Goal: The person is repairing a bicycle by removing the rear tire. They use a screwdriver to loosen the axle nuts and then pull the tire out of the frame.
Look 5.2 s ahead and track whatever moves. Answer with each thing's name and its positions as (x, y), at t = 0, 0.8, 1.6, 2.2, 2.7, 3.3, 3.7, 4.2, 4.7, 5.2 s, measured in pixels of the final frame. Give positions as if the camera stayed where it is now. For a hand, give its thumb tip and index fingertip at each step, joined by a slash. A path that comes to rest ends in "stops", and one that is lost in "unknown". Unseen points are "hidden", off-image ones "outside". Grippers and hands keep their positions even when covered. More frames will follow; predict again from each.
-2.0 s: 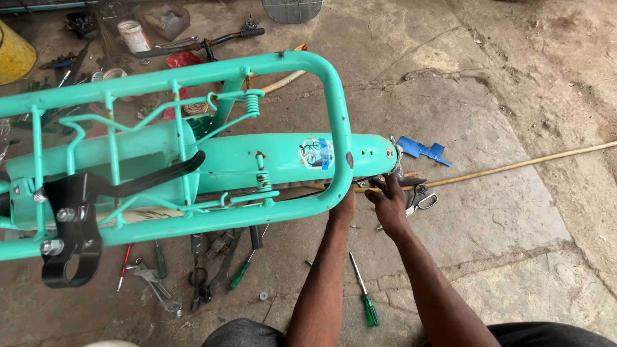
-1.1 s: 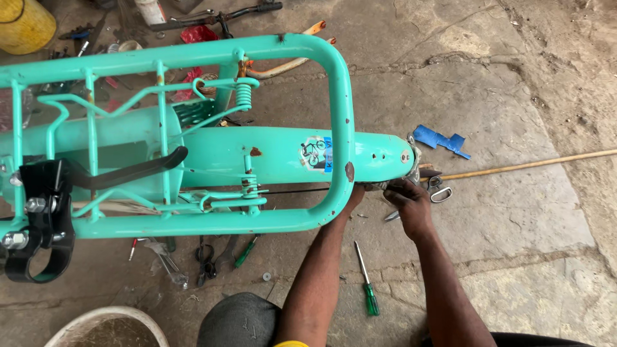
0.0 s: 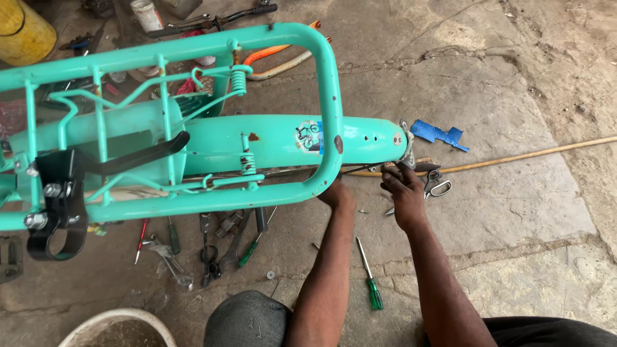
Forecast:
left hand: (322, 164)/(320, 159) (320, 166)/(311, 164) (308, 168)/(296, 166) (367, 175)/(365, 167) (363, 166)/(359, 154) (363, 166)/(359, 157) (356, 173)/(355, 162) (355, 160)/(356, 164) (360, 168)/(361, 164) (365, 168)/(362, 162)
right hand: (385, 176)/(390, 159) (387, 175)/(388, 164) (385, 178)/(388, 162) (382, 182)/(387, 160) (386, 177)/(384, 158) (376, 181)/(376, 166) (381, 178)/(380, 169) (380, 182)/(384, 159) (382, 183)/(384, 169) (382, 187)/(380, 176)

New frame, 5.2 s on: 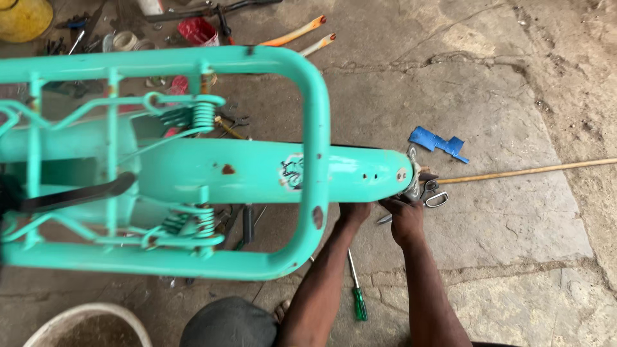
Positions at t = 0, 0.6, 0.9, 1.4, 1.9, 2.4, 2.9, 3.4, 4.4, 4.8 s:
left hand: (371, 178)/(368, 171) (375, 174)/(376, 165) (375, 183)/(378, 173) (371, 177)/(370, 167) (365, 175)/(365, 164) (370, 177)/(370, 161) (368, 179)/(373, 166) (373, 189)/(377, 177) (374, 188)/(378, 180) (378, 180)/(381, 172)
right hand: (388, 200)/(386, 189) (389, 201)/(391, 182) (392, 192)/(393, 183) (400, 189)/(400, 181) (389, 196)/(395, 172) (392, 188)/(391, 180) (390, 186)/(395, 178) (377, 186)/(399, 175) (383, 190)/(389, 179) (386, 191)/(394, 185)

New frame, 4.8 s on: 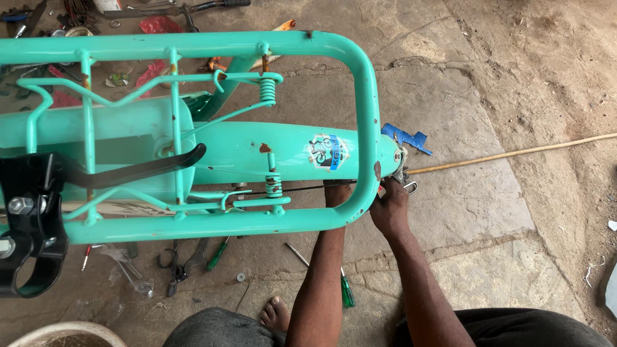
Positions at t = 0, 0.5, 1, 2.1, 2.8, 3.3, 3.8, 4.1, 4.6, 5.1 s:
black rubber inner tube: hidden (342, 189) (338, 179) hidden (331, 173) (335, 205) (339, 167) (338, 176) (326, 205) (333, 222)
left hand: (359, 178)/(361, 170) (330, 187)/(335, 189) (348, 244)/(322, 206) (301, 237)/(235, 195) (276, 225)/(235, 184) (279, 229)/(242, 184) (287, 212)/(238, 179) (285, 219)/(242, 184) (289, 222)/(240, 186) (290, 220)/(246, 180)
right hand: (371, 186)/(377, 180) (358, 189)/(368, 186) (326, 190)/(335, 181) (359, 159)/(340, 149) (318, 189)/(325, 171) (317, 213)/(304, 202) (323, 188)/(330, 175) (326, 187)/(327, 193) (342, 213)/(345, 191) (351, 190)/(351, 192)

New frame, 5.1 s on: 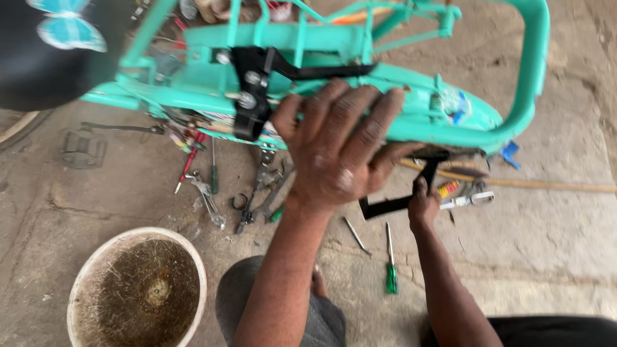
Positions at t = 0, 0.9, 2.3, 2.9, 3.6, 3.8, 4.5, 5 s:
black rubber inner tube: (397, 203) (361, 203) (392, 183) (392, 183) (392, 183) (394, 191) (346, 190) (366, 192)
left hand: (423, 138)/(401, 88) (417, 126)/(397, 82) (263, 153)/(260, 146) (278, 153)/(271, 133) (298, 159)/(285, 129) (300, 151)/(290, 125) (292, 147)/(285, 129) (301, 137)/(289, 129)
right hand: (424, 176)/(422, 179) (422, 103)/(398, 81) (301, 165)/(302, 170) (306, 179)/(308, 180) (340, 198)/(335, 196) (347, 169)/(342, 172) (336, 217)/(336, 225) (374, 202)/(377, 194)

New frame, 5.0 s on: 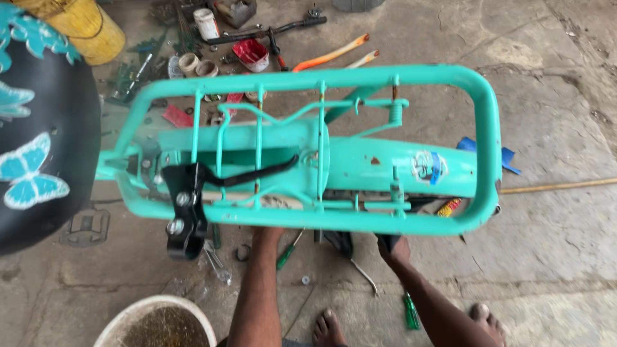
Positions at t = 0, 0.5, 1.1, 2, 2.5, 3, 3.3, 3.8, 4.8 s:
black rubber inner tube: (362, 241) (379, 213) (386, 305) (406, 306) (398, 279) (374, 264) (373, 267) (379, 269) (367, 257)
left hand: (288, 195)/(276, 187) (287, 208)/(275, 197) (292, 212)/(280, 198) (413, 304)/(407, 307) (388, 265)/(391, 256) (421, 194)/(419, 194) (429, 184)/(427, 180) (426, 180)/(424, 176) (415, 180)/(408, 171)
right hand: (373, 236)/(375, 227) (354, 213)/(356, 212) (397, 312)/(401, 310) (426, 237)/(408, 243) (403, 250)/(399, 253) (411, 259)/(409, 252) (403, 256)/(400, 245) (446, 228)/(444, 222) (433, 193)/(442, 184)

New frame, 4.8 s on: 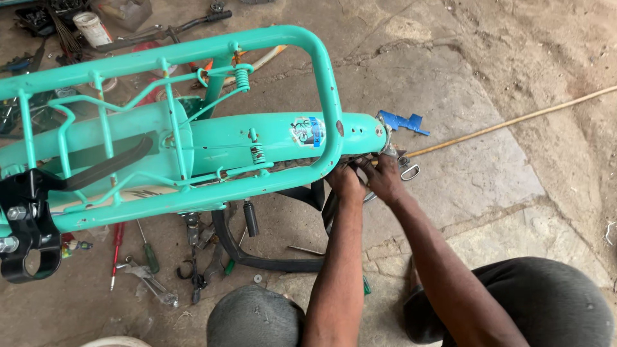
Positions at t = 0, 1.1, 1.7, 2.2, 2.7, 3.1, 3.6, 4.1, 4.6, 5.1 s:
left hand: (342, 153)/(336, 145) (342, 145)/(337, 135) (343, 152)/(344, 149) (344, 153)/(343, 147) (344, 155)/(347, 147) (347, 152)/(349, 144) (342, 153)/(347, 145) (336, 153)/(342, 146) stops

